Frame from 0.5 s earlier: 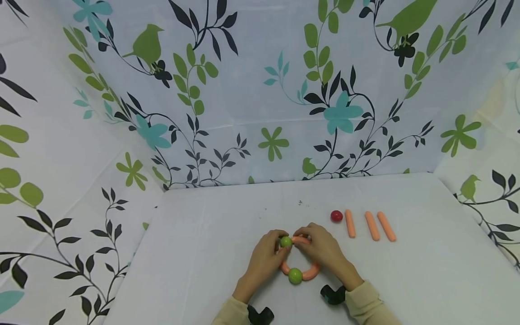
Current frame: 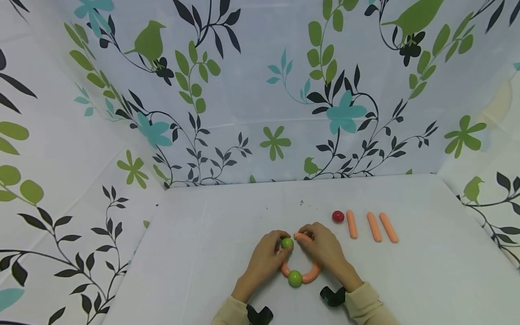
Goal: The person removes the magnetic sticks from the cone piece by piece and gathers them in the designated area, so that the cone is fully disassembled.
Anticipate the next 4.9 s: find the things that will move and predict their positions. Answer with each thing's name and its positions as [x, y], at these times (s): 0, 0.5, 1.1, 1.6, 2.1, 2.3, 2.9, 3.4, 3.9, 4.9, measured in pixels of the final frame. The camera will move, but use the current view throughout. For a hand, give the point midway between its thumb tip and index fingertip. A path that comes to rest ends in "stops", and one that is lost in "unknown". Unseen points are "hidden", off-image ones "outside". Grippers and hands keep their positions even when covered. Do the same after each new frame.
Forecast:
green magnetic ball: [287, 244] [286, 242] [286, 242] [286, 243] [286, 243] [285, 244] [286, 244] [285, 244] [283, 245] [270, 232]
green magnetic ball: [295, 279] [292, 278] [294, 280] hidden hidden hidden hidden hidden hidden [279, 264]
green magnetic ball: hidden [312, 255] [315, 254] [315, 256] [311, 264] [310, 265] [308, 272] [308, 272] [307, 272] [299, 242]
curved orange magnetic stick: [306, 238] [308, 236] [309, 237] [310, 240] [312, 246] [311, 246] [315, 263] hidden hidden [316, 235]
curved orange magnetic stick: [312, 274] [309, 275] [311, 274] [311, 274] [302, 279] [300, 281] [295, 284] [295, 284] [294, 285] [294, 259]
curved orange magnetic stick: [284, 265] [282, 264] hidden hidden [277, 250] [276, 250] [276, 250] [275, 251] [273, 252] [264, 240]
left hand: [286, 242] [285, 241] [300, 263] [302, 277] [289, 281] [284, 281] [281, 284] [281, 284] [280, 285] [283, 263]
right hand: [293, 236] [298, 233] [300, 235] [305, 238] [308, 249] [308, 256] [308, 265] [307, 269] [307, 268] [311, 240]

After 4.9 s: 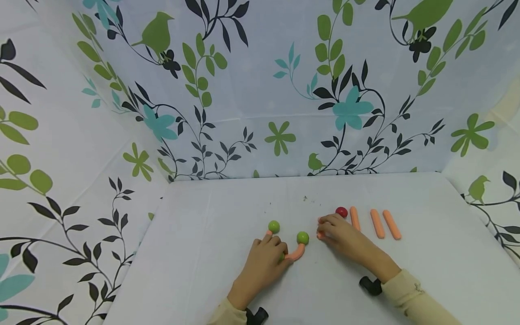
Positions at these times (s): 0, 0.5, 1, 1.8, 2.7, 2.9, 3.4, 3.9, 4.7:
green magnetic ball: [302, 237] [303, 232] [302, 232] [302, 232] [309, 227] [318, 223] [339, 219] [342, 222] [343, 222]
curved orange magnetic stick: [320, 230] [328, 224] [329, 222] [331, 218] stops
right hand: [315, 236] [323, 226] [316, 227] [295, 231] [301, 229] [310, 224] [330, 219] [335, 222] [336, 222]

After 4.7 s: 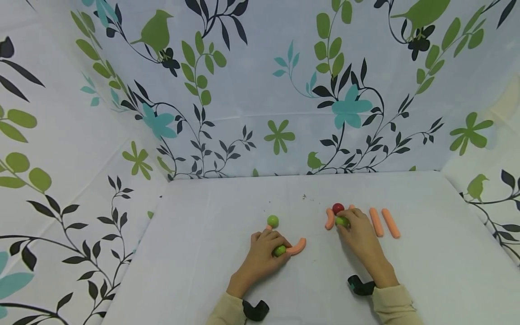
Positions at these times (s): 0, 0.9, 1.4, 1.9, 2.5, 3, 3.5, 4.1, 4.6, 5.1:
green magnetic ball: [273, 221] [275, 222] [274, 222] [274, 223] [274, 224] [274, 227] [276, 230] [277, 232] [279, 235] [280, 240]
green magnetic ball: [279, 250] [278, 253] [278, 252] [275, 251] [262, 251] [254, 247] [252, 247] [252, 249] [253, 251] [254, 255]
curved orange magnetic stick: [299, 247] [298, 248] [298, 247] [295, 246] [299, 241] [303, 232] [310, 215] [312, 213] [315, 217] [315, 217]
curved orange magnetic stick: [268, 228] [269, 230] [270, 229] [266, 229] [263, 228] [261, 229] [262, 231] [262, 233] [263, 235] [266, 241]
left hand: [287, 250] [287, 251] [289, 251] [281, 249] [267, 246] [257, 240] [256, 240] [257, 245] [257, 249] [261, 251]
right hand: [335, 221] [306, 230] [299, 239] [292, 239] [293, 238] [296, 229] [305, 220] [306, 222] [283, 231] [275, 240]

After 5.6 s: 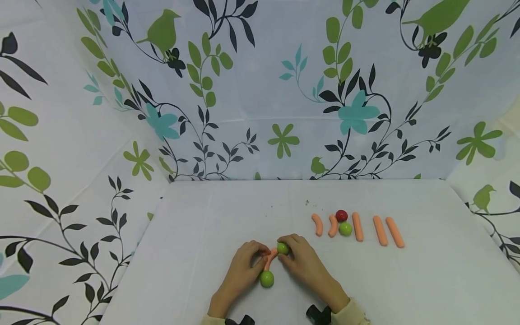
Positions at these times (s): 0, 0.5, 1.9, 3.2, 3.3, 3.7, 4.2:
green magnetic ball: [283, 247] [283, 249] [332, 246] [346, 241] stops
green magnetic ball: [266, 279] [273, 283] [287, 279] stops
curved orange magnetic stick: [270, 258] [271, 263] [269, 267] [270, 267] [270, 267] [273, 272] [274, 273]
left hand: [264, 255] [270, 258] [269, 261] [272, 261] [273, 263] [275, 272] [274, 275]
right hand: [274, 248] [274, 250] [324, 245] [339, 240] stops

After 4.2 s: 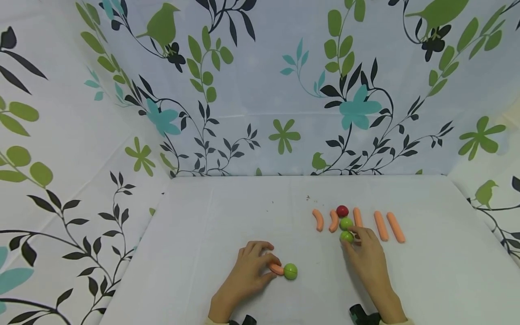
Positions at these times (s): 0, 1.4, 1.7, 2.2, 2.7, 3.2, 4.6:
green magnetic ball: [290, 272] [303, 265] [305, 265] [308, 263] [313, 256] [318, 245] [320, 246]
curved orange magnetic stick: [275, 268] [286, 263] [287, 264] [291, 263] [296, 260] [298, 261] [303, 221]
left hand: [275, 270] [286, 267] [287, 267] [290, 264] [296, 261] [298, 261] [302, 221]
right hand: [342, 235] [305, 259] [303, 263] [304, 263] [309, 256] [314, 247] [316, 248]

